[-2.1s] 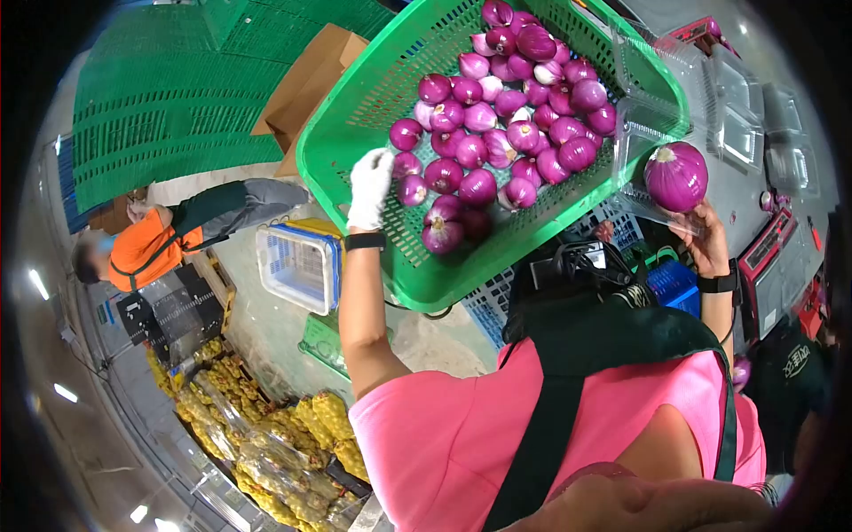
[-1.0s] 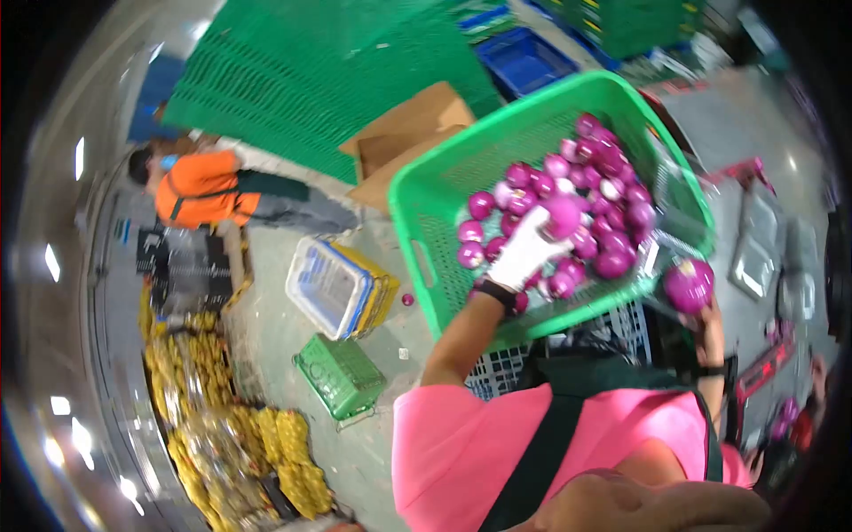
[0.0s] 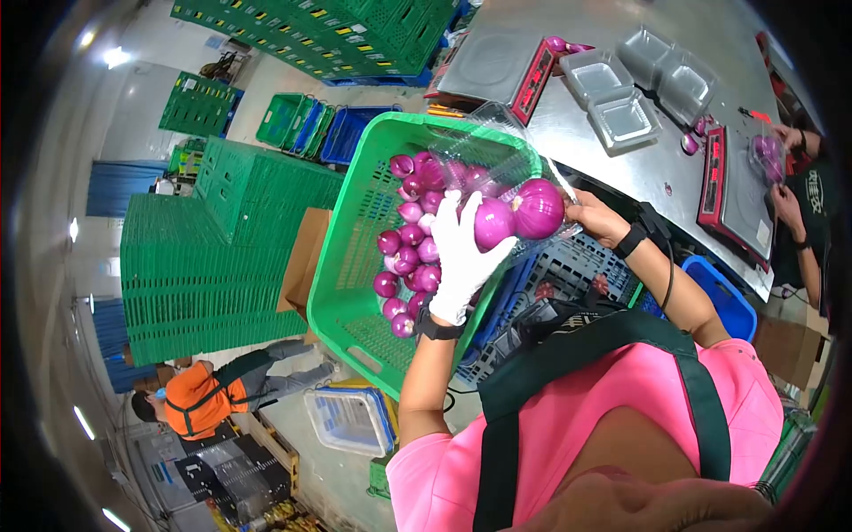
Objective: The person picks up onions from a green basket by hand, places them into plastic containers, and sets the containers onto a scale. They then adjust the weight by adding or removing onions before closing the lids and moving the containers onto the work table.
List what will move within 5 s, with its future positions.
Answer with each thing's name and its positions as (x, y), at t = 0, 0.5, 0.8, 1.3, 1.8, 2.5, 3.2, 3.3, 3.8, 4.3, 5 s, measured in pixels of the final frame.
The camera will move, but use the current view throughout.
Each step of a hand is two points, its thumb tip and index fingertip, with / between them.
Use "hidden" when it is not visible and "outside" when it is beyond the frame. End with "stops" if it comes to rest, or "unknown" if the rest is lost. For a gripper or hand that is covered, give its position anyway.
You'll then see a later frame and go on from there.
clear plastic clamshell container: (503, 173) (505, 186) (516, 208) (473, 191) (472, 195) (505, 174) (526, 166) (527, 162) (528, 163) (549, 164) (664, 168)
large dark purple onion: (537, 209) (540, 214) (536, 210) (471, 176) (462, 183) (522, 160) (561, 169) (561, 169) (560, 176) (580, 179) (680, 182)
large light purple onion: (490, 223) (488, 214) (482, 202) (458, 211) (460, 215) (470, 176) (512, 161) (513, 160) (514, 159) (552, 160) (657, 121)
left hand: (510, 241)/(476, 196) (440, 175)/(448, 176) (486, 238)/(479, 200) (499, 249)/(500, 225) (487, 237)/(490, 230) (462, 189)/(448, 165) (517, 202)/(476, 159) (526, 202)/(487, 156) (524, 190)/(492, 142) (549, 196)/(520, 141) (633, 157)/(621, 130)
right hand: (559, 212)/(546, 193) (571, 221)/(549, 191) (589, 179)/(550, 186) (545, 200)/(540, 200) (474, 158)/(493, 152) (577, 166)/(563, 169) (596, 176)/(595, 188) (594, 177)/(595, 189) (589, 189)/(596, 199) (602, 198)/(594, 189) (687, 203)/(688, 193)

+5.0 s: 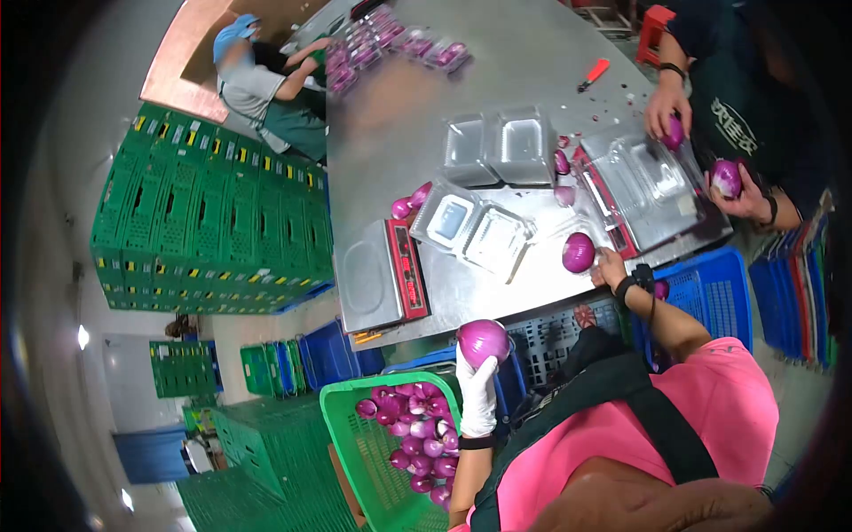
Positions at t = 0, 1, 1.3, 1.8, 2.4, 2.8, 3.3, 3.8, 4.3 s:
clear plastic clamshell container: (556, 253) (514, 253) stops
large dark purple onion: (578, 253) (526, 270) stops
large light purple onion: (482, 343) (484, 303) (496, 314) (509, 305) (481, 344) (491, 384) (506, 379) (535, 370) (550, 315)
red utility knife: (594, 74) (594, 74) (594, 74) (601, 74) (501, 239) (495, 394) (564, 306) (589, 240) (575, 213)
left hand: (496, 357)/(475, 330) (484, 308)/(480, 290) (496, 315)/(491, 298) (507, 295)/(505, 289) (484, 348)/(459, 325) (503, 394)/(471, 368) (514, 384)/(492, 361) (520, 357)/(531, 350) (521, 308)/(525, 299)
right hand: (598, 260)/(593, 246) outside (582, 57)/(582, 56) (589, 81)/(588, 75) (501, 255)/(491, 243) (507, 398)/(519, 382) (565, 308)/(577, 316) (579, 241)/(586, 232) (546, 301)/(532, 300)

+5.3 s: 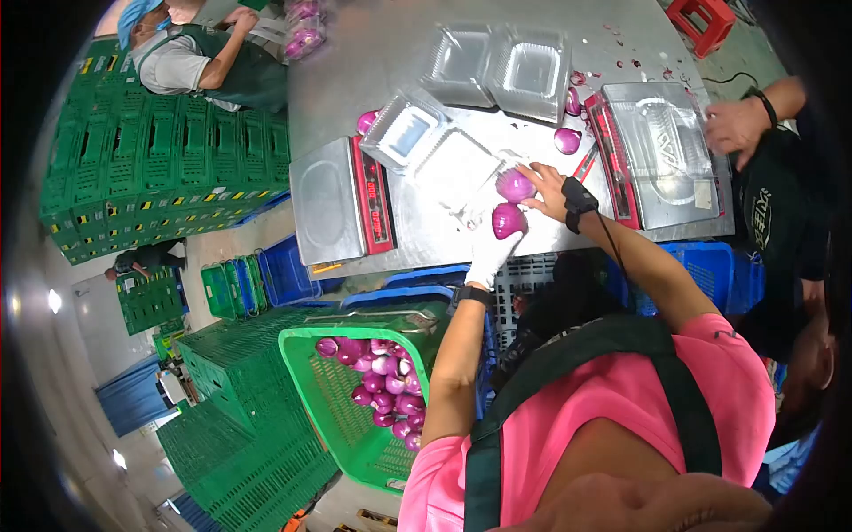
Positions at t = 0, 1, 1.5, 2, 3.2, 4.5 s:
clear plastic clamshell container: (493, 197) (494, 196) (496, 203) (496, 203) (490, 233) (499, 231)
large dark purple onion: (507, 219) (507, 216) (506, 229) (505, 230) (479, 238) (497, 242)
large light purple onion: (515, 185) (513, 183) (521, 192) (522, 193) (514, 212) (514, 211)
left hand: (520, 234)/(495, 207) (529, 231)/(497, 208) (516, 237)/(498, 210) (433, 234)/(432, 224) (447, 276)/(474, 271) (509, 258)/(464, 238)
right hand: (525, 202)/(521, 165) (523, 203)/(509, 167) (527, 208)/(511, 174) (551, 200)/(555, 203) (534, 228)/(539, 241) (528, 221)/(528, 191)

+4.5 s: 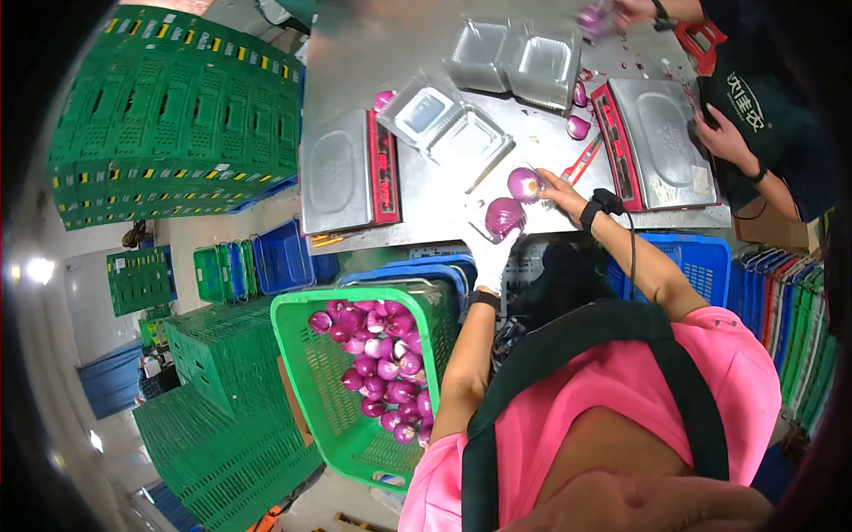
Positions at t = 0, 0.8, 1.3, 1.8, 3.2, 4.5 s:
clear plastic clamshell container: (509, 202) (514, 194) (520, 189) (522, 186) (513, 188) outside
large dark purple onion: (505, 217) (510, 210) (515, 208) (515, 206) (505, 205) outside
large light purple onion: (524, 184) (529, 181) (531, 173) (532, 171) (524, 174) outside
left hand: (518, 227)/(474, 207) (527, 222)/(487, 193) (516, 225)/(504, 184) (525, 221)/(508, 181) (505, 229)/(512, 229) (489, 159)/(480, 154)
right hand: (538, 192)/(537, 169) (533, 195)/(516, 169) (532, 188)/(525, 153) (532, 183)/(524, 156) (553, 189)/(552, 198) outside/(538, 3)

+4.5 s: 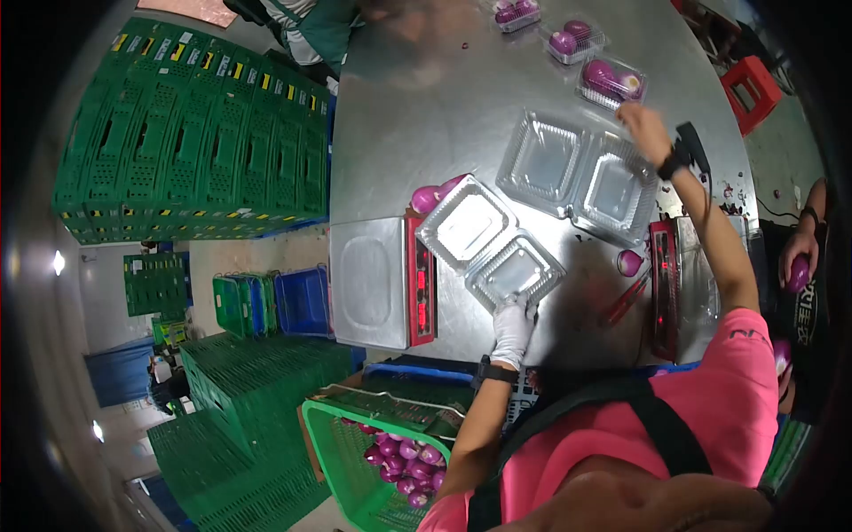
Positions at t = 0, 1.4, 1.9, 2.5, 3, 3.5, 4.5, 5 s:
clear plastic clamshell container: (579, 173) (567, 195) (421, 401) (386, 485) (384, 472) (414, 439) (410, 441) (399, 447)
left hand: (535, 306)/(526, 295) outside (378, 514)/(379, 507) (448, 450)/(419, 443) (413, 507)/(396, 487) (394, 450)/(387, 441) (359, 460)/(370, 443) (367, 488)/(354, 476)
right hand: (625, 113)/(620, 113) (623, 191)/(630, 185) (500, 428)/(480, 426) (443, 507)/(438, 505) (435, 475)/(425, 456) (457, 455)/(453, 437) (460, 455)/(449, 436) (441, 455)/(435, 440)

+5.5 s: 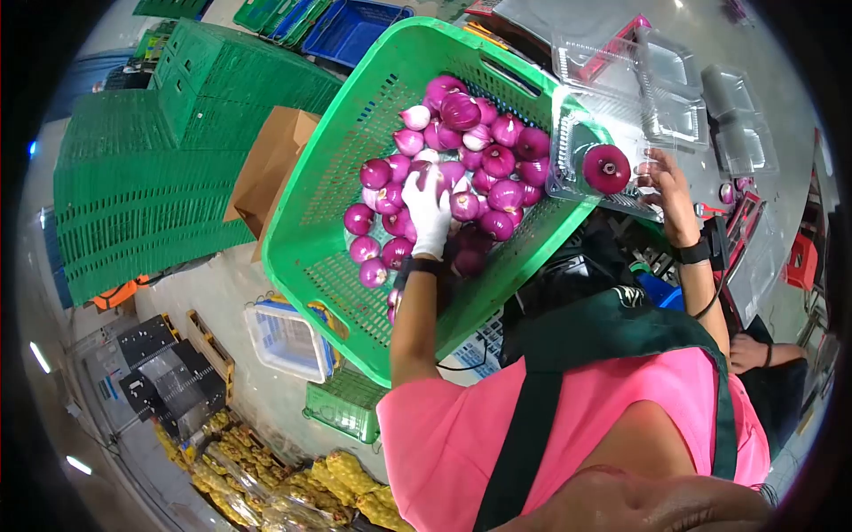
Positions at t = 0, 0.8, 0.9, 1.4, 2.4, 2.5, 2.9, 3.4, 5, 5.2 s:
clear plastic clamshell container: (602, 126) (588, 114) (584, 110) (583, 138) (601, 8) (601, 8) (634, 23) (601, 124) (719, 30) (712, 22)
small dark red onion: (606, 169) (551, 194) (560, 192) (594, 184) (596, 21) (596, 21) (621, 43) (609, 159) (716, 32) (708, 24)
small purple onion: (431, 180) (615, 180) (659, 160) (625, 150) (620, 21) (620, 21) (654, 43) (635, 118) (730, 35) (722, 30)
small purple onion: hidden (564, 144) (618, 132) (582, 138) outside outside (624, 14) (577, 123) (715, 23) (709, 12)
left hand: (447, 192)/(434, 166) (602, 206)/(593, 136) (650, 188)/(646, 129) (447, 122)/(453, 111) (571, 132)/(552, 121) (580, 92)/(561, 80) (544, 35)/(543, 47) (536, 82)/(535, 66) (636, 157)/(629, 124) (638, 150)/(625, 121)
right hand: (655, 170)/(646, 153) (642, 171)/(632, 150) (636, 179)/(629, 142) (646, 183)/(631, 150) (664, 50)/(657, 59) (652, 40)/(645, 51) (657, 71)/(645, 76) (643, 150)/(631, 152) (724, 31)/(719, 32) (710, 29)/(704, 30)

